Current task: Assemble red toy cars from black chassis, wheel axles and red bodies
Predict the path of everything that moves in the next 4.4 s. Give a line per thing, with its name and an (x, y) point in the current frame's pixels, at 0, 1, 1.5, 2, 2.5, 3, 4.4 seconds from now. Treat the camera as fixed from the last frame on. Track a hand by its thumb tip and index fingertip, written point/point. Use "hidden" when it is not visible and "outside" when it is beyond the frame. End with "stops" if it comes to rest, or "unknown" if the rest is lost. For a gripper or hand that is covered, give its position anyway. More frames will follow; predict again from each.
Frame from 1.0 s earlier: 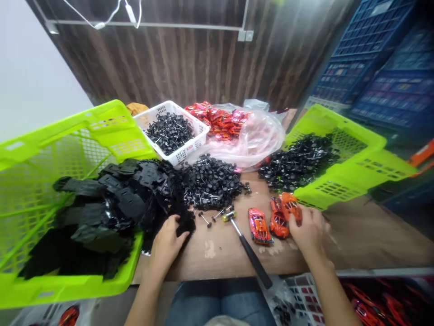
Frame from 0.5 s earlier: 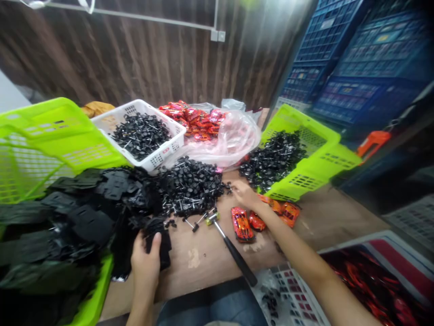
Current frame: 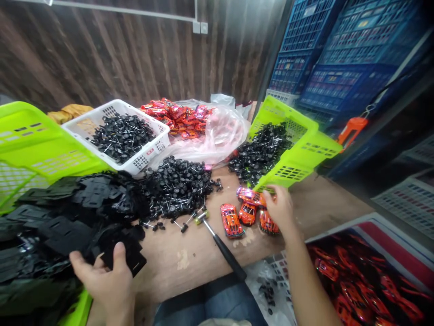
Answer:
black car chassis: (125, 254) (241, 196) (242, 198) (243, 207) (193, 230) (175, 260) (167, 263)
orange electric screwdriver: (351, 132) (351, 132) (320, 143) (289, 151) (298, 153) stops
wheel axle: hidden hidden hidden hidden (217, 189) (218, 220) (170, 249)
left hand: (125, 240)/(88, 245) (244, 198)/(243, 199) (243, 193)/(243, 188) (240, 197)/(239, 198) (196, 221)/(192, 220) (167, 271)/(171, 262) (170, 265)/(171, 265)
right hand: (264, 192)/(265, 187) (271, 172)/(289, 167) (282, 181)/(290, 175) (277, 198)/(279, 192) (220, 187)/(218, 186) (221, 220)/(218, 220) (178, 255)/(168, 245)

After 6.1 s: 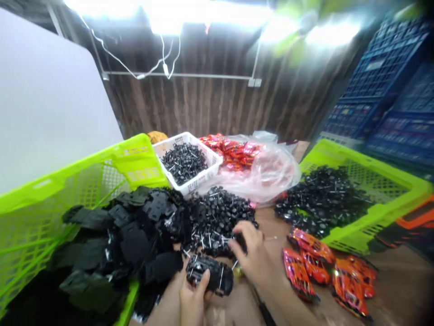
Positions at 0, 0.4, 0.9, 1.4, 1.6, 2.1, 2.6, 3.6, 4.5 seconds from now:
black car chassis: (210, 274) (212, 275) (213, 275) (215, 276) (225, 282) (237, 289) hidden hidden hidden
red toy car body: hidden hidden (232, 158) (269, 291) (268, 289) (253, 298) (252, 303) (226, 317) (225, 316)
wheel axle: (195, 267) (197, 266) (201, 264) (204, 262) (213, 265) hidden hidden hidden hidden
wheel axle: (221, 279) (222, 281) (222, 283) (223, 286) (234, 293) hidden hidden hidden hidden
right hand: (233, 235)/(231, 231) (228, 170)/(231, 167) (232, 164)/(233, 157) outside/(267, 312) (270, 302)/(275, 284) (249, 316)/(257, 284) (249, 322)/(257, 287) (233, 306)/(228, 308) outside/(230, 321)

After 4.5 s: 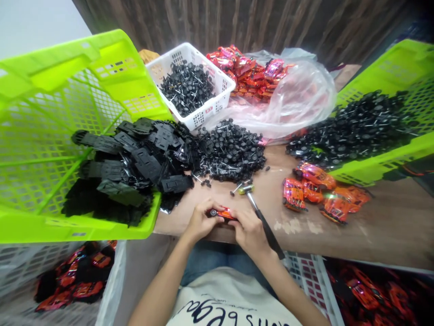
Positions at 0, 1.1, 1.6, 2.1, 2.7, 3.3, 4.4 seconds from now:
black car chassis: hidden (236, 221) (234, 212) (235, 211) hidden hidden hidden
red toy car body: (224, 215) (225, 212) (235, 223) (231, 220) (232, 209) (250, 219) (318, 221)
small black-handled hammer: (263, 223) (263, 223) (267, 249) (266, 212) (276, 227) stops
left hand: (226, 219)/(223, 213) (234, 210)/(231, 210) (229, 209)/(226, 203) (230, 202)/(227, 199) (237, 205)/(227, 188) (241, 231)/(256, 203) (184, 182)/(190, 175)
right hand: (234, 221)/(228, 217) (250, 207)/(249, 207) (278, 262)/(271, 273) (256, 229)/(255, 216) (242, 219)/(241, 214) (252, 221)/(252, 200) (303, 221)/(304, 216)

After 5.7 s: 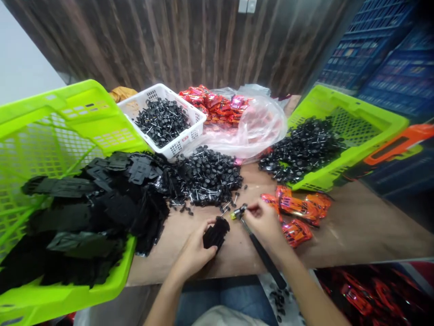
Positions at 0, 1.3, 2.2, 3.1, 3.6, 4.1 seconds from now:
black car chassis: (216, 235) (217, 241) (204, 218) hidden hidden hidden
wheel axle: (247, 208) (217, 222) (190, 215) hidden hidden hidden
left hand: (212, 246)/(215, 222) (220, 235)/(208, 223) (202, 216)/(190, 212) unknown
right hand: (248, 209)/(249, 210) (223, 229)/(220, 218) (219, 221)/(220, 201) (216, 127)/(219, 123) (235, 121)/(232, 120) (236, 124)/(235, 123)

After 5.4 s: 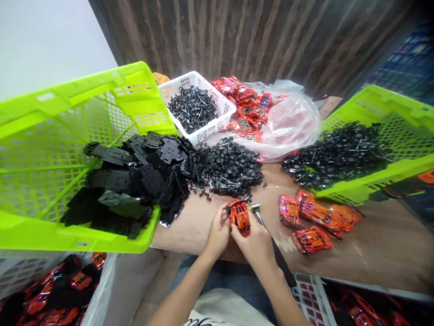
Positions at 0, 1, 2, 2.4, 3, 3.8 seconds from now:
black car chassis: (229, 214) hidden hidden hidden (240, 234) (242, 225)
red toy car body: (239, 217) (233, 219) (237, 233) (232, 229) (225, 222) (235, 213)
small black-handled hammer: (273, 244) (273, 244) (273, 244) (273, 244) (273, 244) (270, 231)
left hand: (234, 218)/(232, 204) (232, 226)/(227, 210) (229, 241)/(226, 214) (231, 234)/(229, 225) (235, 225)/(232, 222) (236, 222)/(237, 202)
right hand: (235, 225)/(244, 209) (238, 227)/(237, 213) (242, 225)/(238, 226) (240, 235)/(236, 231) (256, 224)/(257, 229) (272, 238)/(270, 227)

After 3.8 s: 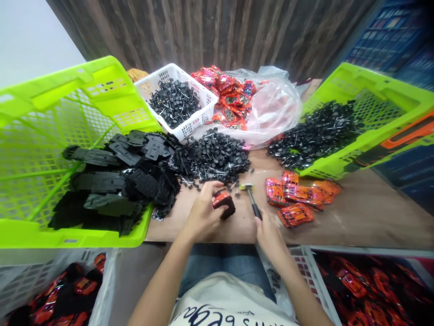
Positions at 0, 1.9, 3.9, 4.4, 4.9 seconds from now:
red toy car body: (221, 199) (293, 182) hidden hidden hidden
small black-handled hammer: (257, 213) (243, 205) (243, 205) (243, 205) (252, 203)
red toy car: (304, 195) (314, 197) hidden hidden hidden
red toy car: (327, 189) (333, 183) hidden hidden hidden
left hand: (223, 208)/(223, 188) (303, 195)/(285, 172) outside (218, 178)/(219, 165) (175, 161)/(171, 150)
right hand: (258, 219)/(257, 209) (328, 192)/(329, 193) unknown

